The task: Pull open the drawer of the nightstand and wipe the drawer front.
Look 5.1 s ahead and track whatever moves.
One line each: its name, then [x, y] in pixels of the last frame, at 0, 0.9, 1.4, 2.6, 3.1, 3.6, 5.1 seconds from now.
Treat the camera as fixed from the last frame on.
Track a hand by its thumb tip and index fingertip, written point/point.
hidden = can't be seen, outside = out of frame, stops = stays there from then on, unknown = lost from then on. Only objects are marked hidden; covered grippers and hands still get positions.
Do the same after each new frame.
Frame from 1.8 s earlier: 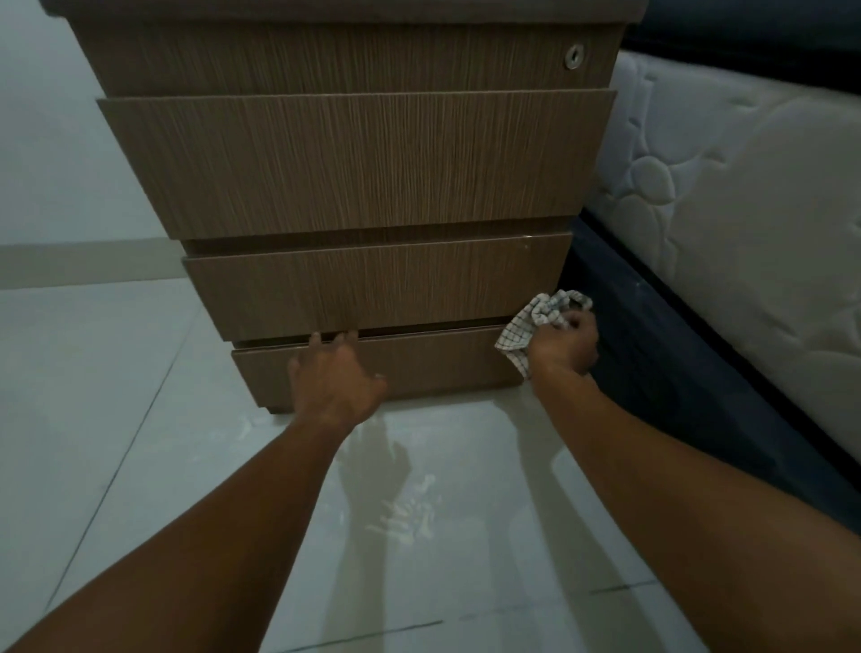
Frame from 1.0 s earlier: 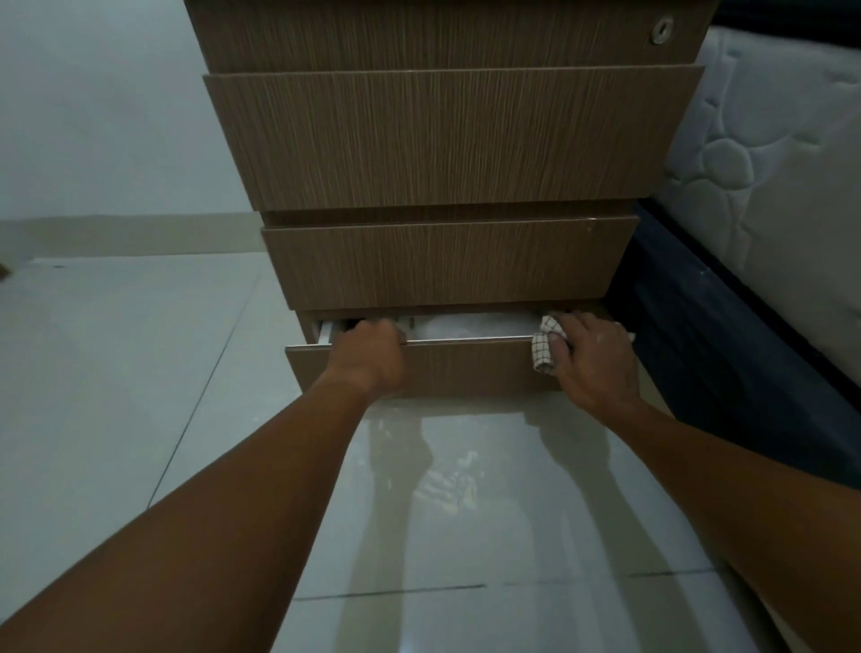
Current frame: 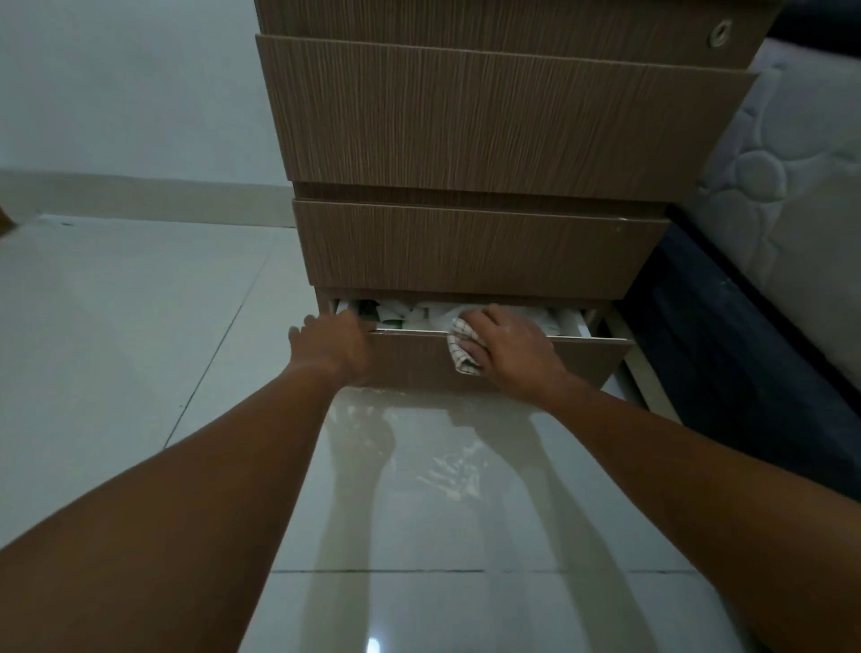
checkered cloth: [471, 343] [561, 330] [607, 313] [340, 315] [346, 352] [535, 365] [415, 317]
left hand: [361, 347]/[352, 332] [343, 338]/[338, 328] [448, 361]/[442, 346] [270, 295]/[292, 298] [304, 285]/[326, 315] [353, 356]/[340, 322] [352, 343]/[337, 334]
right hand: [462, 341]/[464, 321] [559, 323]/[562, 322] [611, 314]/[619, 293] [322, 345]/[303, 322] [347, 398]/[336, 387] [544, 399]/[535, 383] [417, 290]/[428, 294]

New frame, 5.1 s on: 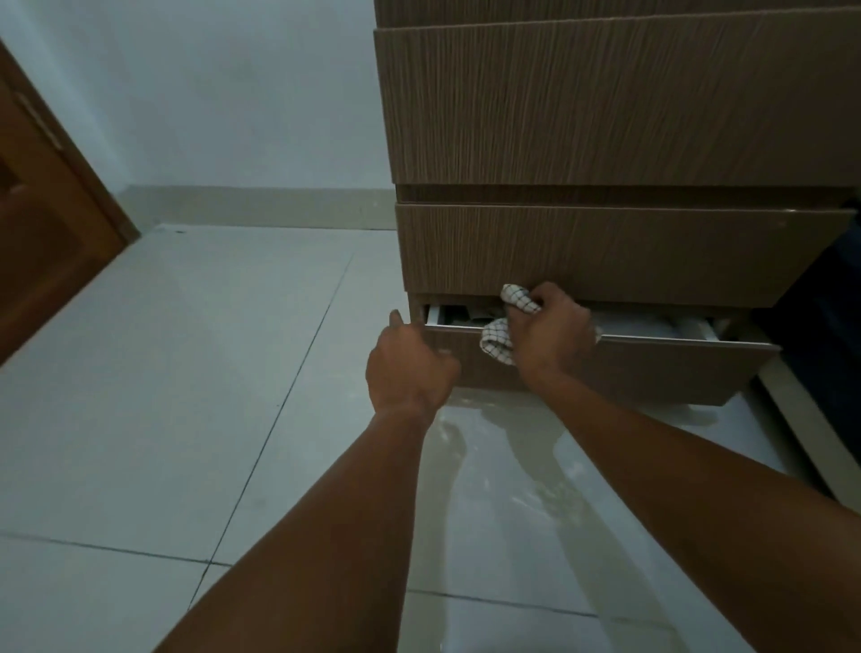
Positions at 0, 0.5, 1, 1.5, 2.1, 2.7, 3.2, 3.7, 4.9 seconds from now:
wood-grain nightstand drawer: [572, 366] [555, 359] [562, 363] [565, 360] [572, 345] [572, 341] [573, 341] [579, 349] [620, 359]
checkered cloth: [513, 326] [388, 299] [415, 287] [488, 318] [528, 312] [668, 339] [674, 327] [687, 366] [628, 297]
left hand: [447, 353]/[430, 343] [371, 326]/[384, 332] [342, 302]/[384, 323] [377, 281]/[383, 297] [472, 279]/[440, 297] [608, 343]/[548, 315] [599, 354]/[543, 296] [584, 378]/[549, 305] [625, 251]/[623, 249]
right hand: [516, 296]/[527, 301] [378, 290]/[388, 316] [426, 278]/[424, 252] [493, 322]/[496, 288] [515, 362]/[485, 336] [673, 375]/[664, 363] [649, 351]/[689, 311] [681, 371]/[723, 358] [652, 248]/[651, 251]

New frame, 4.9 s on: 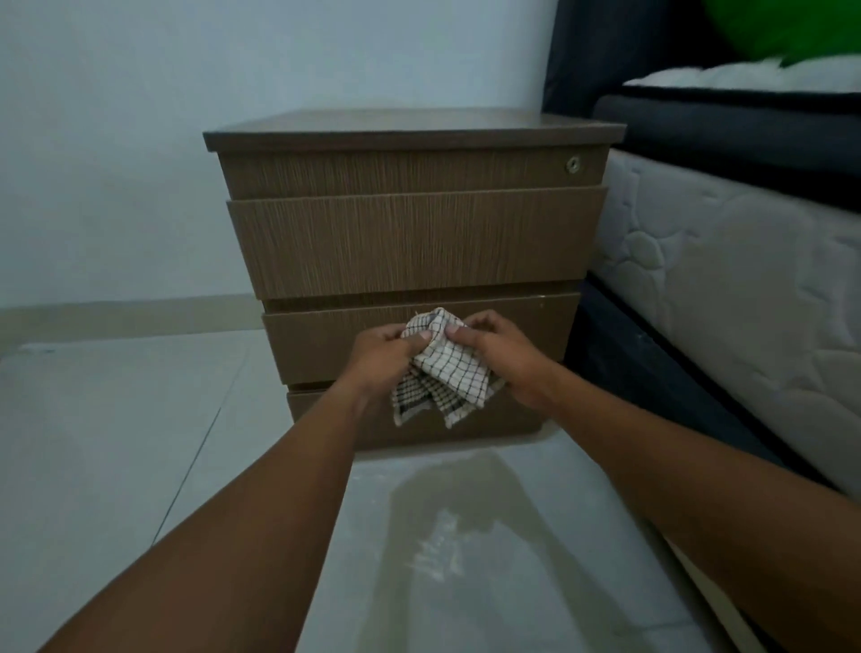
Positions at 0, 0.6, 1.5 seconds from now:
checkered cloth: [440, 366] [451, 326] [463, 349]
left hand: [427, 335]/[431, 333] [423, 276]/[437, 283] [445, 287]/[450, 310]
right hand: [447, 331]/[453, 331] [471, 292]/[459, 290] [484, 332]/[480, 307]

